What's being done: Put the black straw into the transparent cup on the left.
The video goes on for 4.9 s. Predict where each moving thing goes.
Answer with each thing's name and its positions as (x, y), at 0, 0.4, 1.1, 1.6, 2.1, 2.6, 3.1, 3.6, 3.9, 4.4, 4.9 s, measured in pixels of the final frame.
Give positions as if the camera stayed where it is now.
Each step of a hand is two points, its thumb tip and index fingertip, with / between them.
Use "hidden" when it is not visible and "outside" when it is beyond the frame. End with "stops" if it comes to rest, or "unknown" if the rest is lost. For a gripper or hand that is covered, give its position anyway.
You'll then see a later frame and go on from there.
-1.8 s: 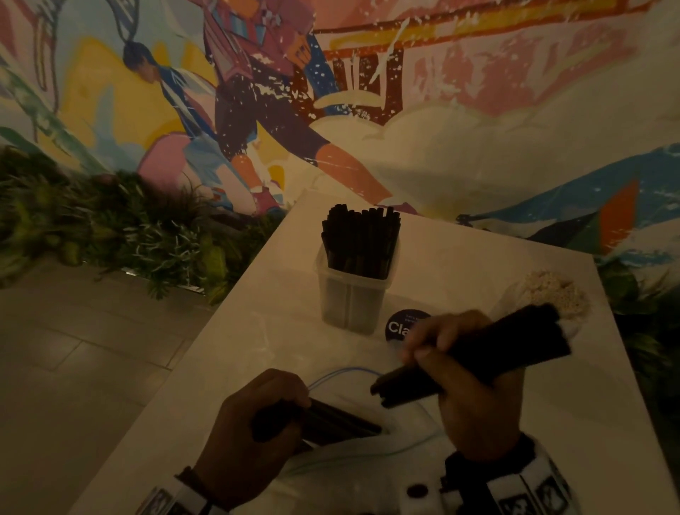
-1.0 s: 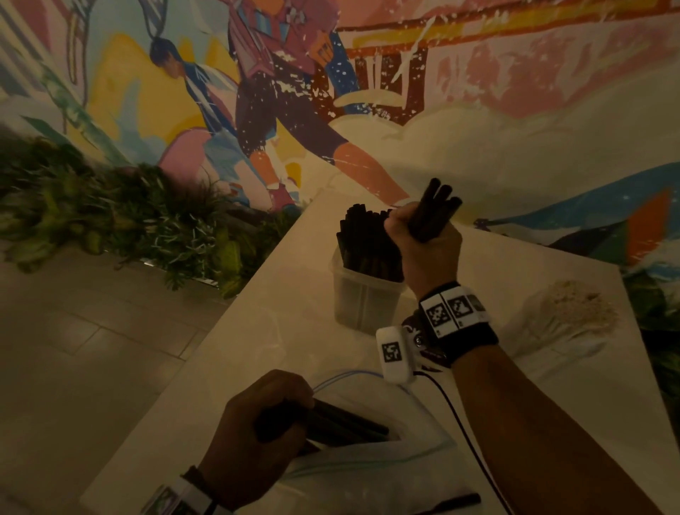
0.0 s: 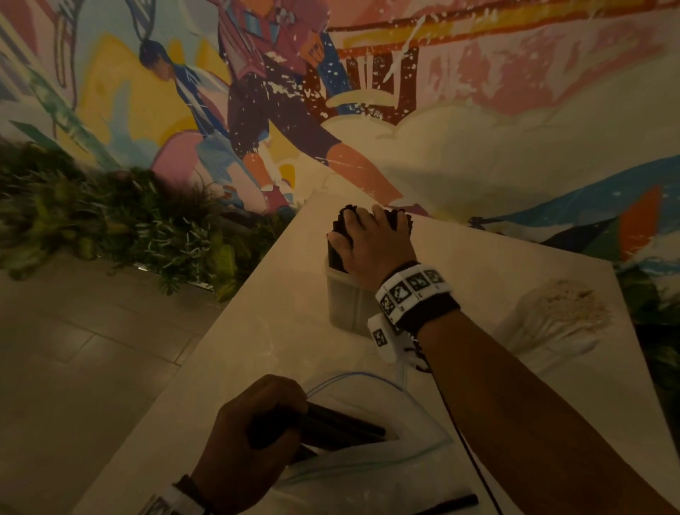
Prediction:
bunch of black straws: hidden hidden (331, 427) (341, 421) (402, 396) (404, 404) (394, 402) (431, 370) (537, 262) (433, 214) (412, 219)
bunch of black straws: (313, 427) (314, 428) (293, 419) (302, 421) (320, 433) (320, 430) (315, 428) (311, 430) stops
left hand: (297, 430)/(304, 415) (298, 428)/(306, 414) (314, 430)/(327, 375) (325, 433)/(332, 378) (324, 431)/(330, 403) (320, 430)/(327, 411) (314, 426)/(323, 411) (311, 427)/(318, 414) (310, 428)/(317, 414) (309, 426)/(316, 411) (309, 426)/(314, 409)
right hand: (334, 233)/(346, 214) (349, 217)/(358, 195) (305, 445)/(300, 388) (319, 433)/(317, 411) (371, 388)/(378, 389) (369, 392)/(391, 401) (361, 405)/(378, 416) (379, 361)/(399, 368) (512, 217)/(491, 263) (397, 198)/(392, 222) (392, 215)/(388, 220)

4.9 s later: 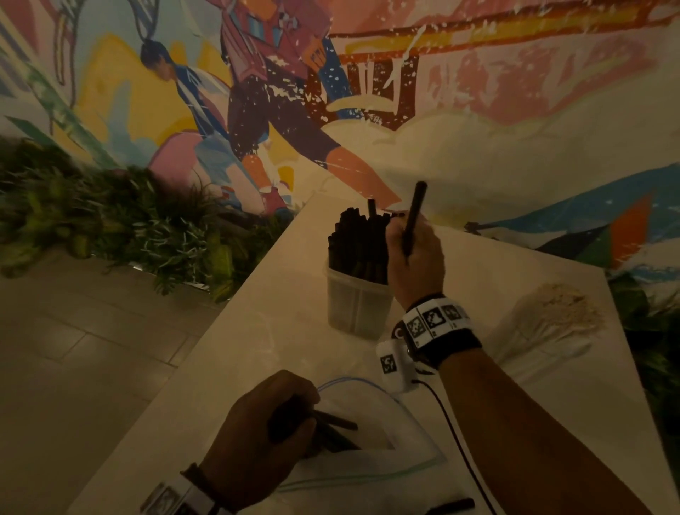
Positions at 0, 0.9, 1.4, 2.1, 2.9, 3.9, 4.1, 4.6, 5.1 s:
bunch of black straws: (412, 223) (444, 184) hidden hidden hidden hidden hidden hidden hidden
bunch of black straws: hidden hidden hidden (325, 401) (349, 405) (369, 416) (373, 412) (535, 247) (417, 222)
bunch of black straws: (310, 428) (311, 426) (308, 427) (297, 420) (292, 424) (301, 433) stops
left hand: (310, 424)/(315, 407) (311, 422)/(317, 405) (308, 423)/(314, 405) (337, 433)/(318, 363) (312, 419)/(312, 366) (306, 420)/(322, 364) (306, 420)/(326, 369) (305, 418)/(322, 393) (303, 416)/(317, 397)
right hand: (394, 218)/(389, 223) (405, 192)/(396, 202) (355, 216)/(370, 194) (324, 453)/(318, 369) (330, 409)/(330, 403) (351, 410)/(346, 420) (350, 412)/(345, 422) (447, 254)/(479, 249) (383, 222)/(402, 200)

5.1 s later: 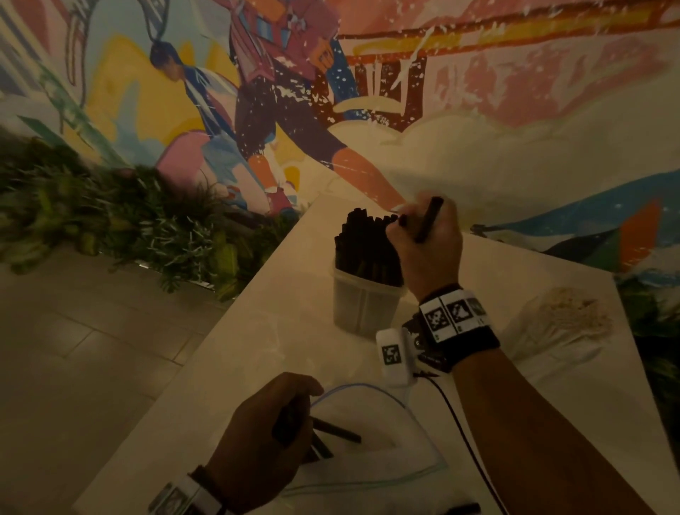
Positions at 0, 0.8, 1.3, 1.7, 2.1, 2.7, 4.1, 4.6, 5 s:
clear plastic zip bag: (363, 462) (363, 462) (363, 462) (321, 461) (329, 432) (317, 422) (338, 418) (327, 409) (327, 409)
bunch of black straws: (305, 430) (302, 423) (343, 421) (380, 420) (401, 379) (441, 469) (479, 492) (463, 500) (451, 465)
left hand: (309, 416)/(323, 398) (313, 420)/(321, 379) (358, 489)/(327, 352) (290, 428)/(292, 423) (317, 373)/(311, 389) (289, 336)/(285, 320) (275, 332)/(264, 344) (265, 368)/(253, 395) (246, 360)/(217, 351)
right hand: (391, 223)/(411, 201) (349, 318)/(342, 313) (299, 440)/(302, 408) (345, 415)/(339, 425) (359, 396)/(357, 368) (404, 410)/(406, 410) (430, 479)/(459, 500) (406, 507)/(424, 512) (406, 462)/(424, 439)

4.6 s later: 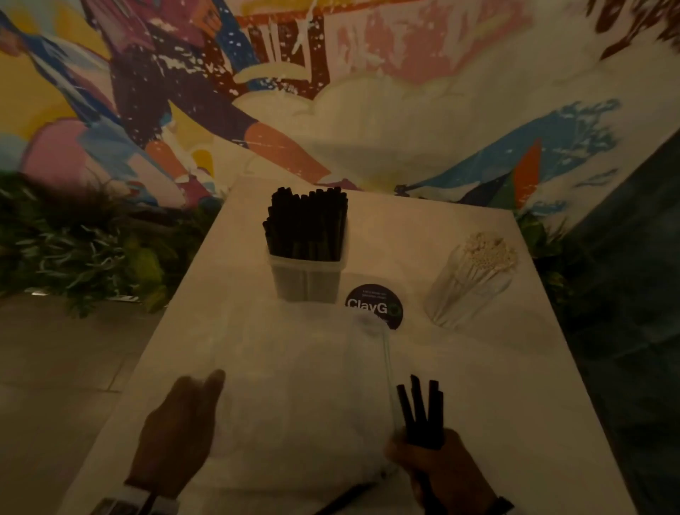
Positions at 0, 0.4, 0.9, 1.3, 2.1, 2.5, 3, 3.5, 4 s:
bunch of black straws: (425, 435) (411, 411) (415, 151) (368, 170) hidden hidden hidden hidden hidden
single black straw: (348, 497) (348, 497) (348, 497) (348, 497) (348, 497) (348, 497) (348, 497) (435, 370) (367, 149)
left hand: (215, 374)/(209, 404) (193, 371)/(156, 371) (319, 267)/(280, 209) (323, 256)/(293, 209) (319, 259)/(289, 210) (319, 261)/(283, 210) (322, 265)/(288, 211) (320, 260)/(289, 210) (320, 259)/(282, 208)
right hand: (379, 458)/(396, 457) (372, 422)/(385, 395) (379, 125)/(381, 129) (327, 161)/(326, 167) (301, 209)/(314, 186) (283, 215)/(299, 195) (400, 375)/(419, 389) (424, 379)/(425, 379) (380, 108)/(380, 154)

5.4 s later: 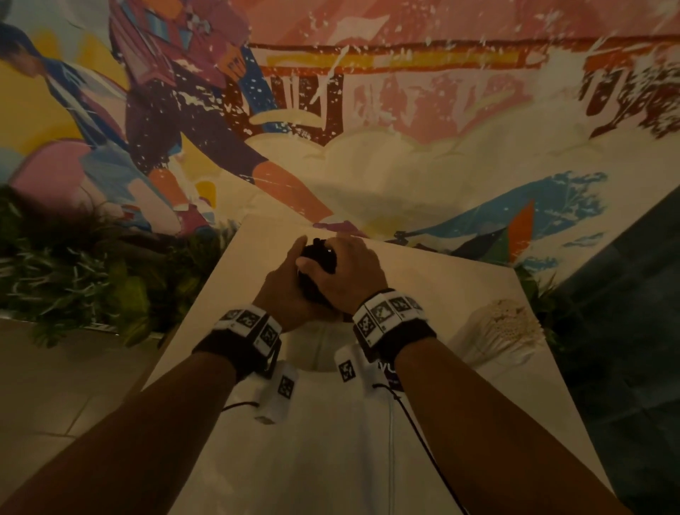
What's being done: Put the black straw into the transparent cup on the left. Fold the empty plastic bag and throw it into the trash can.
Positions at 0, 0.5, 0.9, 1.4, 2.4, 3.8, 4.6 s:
clear plastic zip bag: (310, 446) (310, 446) (310, 446) (291, 497) outside outside outside
left hand: (348, 317)/(305, 239) (346, 311)/(308, 242) (223, 355)/(199, 326) (246, 437)/(240, 422) (269, 448)/(272, 449) (352, 467)/(371, 441) (303, 404)/(308, 363)
right hand: (300, 259)/(324, 246) (290, 272)/(314, 240) (390, 301)/(401, 290) (354, 408)/(360, 407) (405, 445)/(397, 450) (369, 396)/(370, 404) (566, 368)/(570, 369)

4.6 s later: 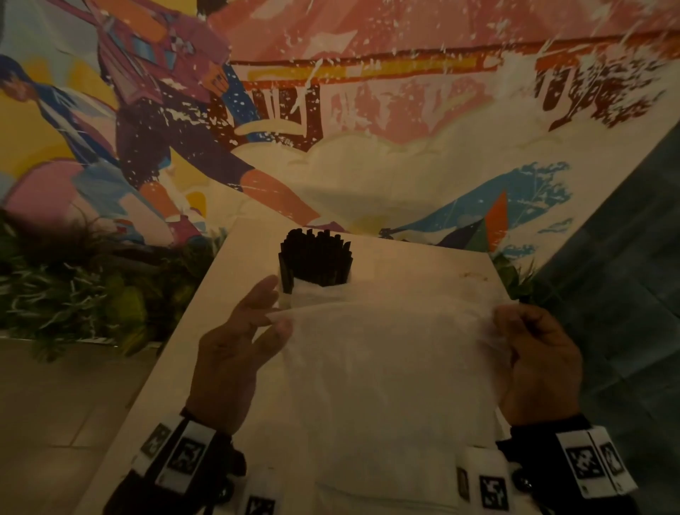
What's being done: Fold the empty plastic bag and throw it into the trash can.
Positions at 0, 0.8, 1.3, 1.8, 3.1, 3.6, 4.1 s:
clear plastic zip bag: (395, 393) (384, 384) (384, 336) (394, 343) (370, 394) (369, 386) (372, 442)
left hand: (288, 334)/(293, 314) (284, 270)/(282, 270) (294, 308)/(304, 320) (303, 356)/(307, 318) (357, 370)/(367, 345) (340, 362)/(342, 339) (335, 363)/(341, 344)
right hand: (503, 309)/(504, 308) (463, 352)/(449, 339) (472, 333)/(453, 318) (476, 360)/(472, 338) (394, 347)/(436, 312) (390, 378)/(388, 367) (442, 363)/(430, 388)

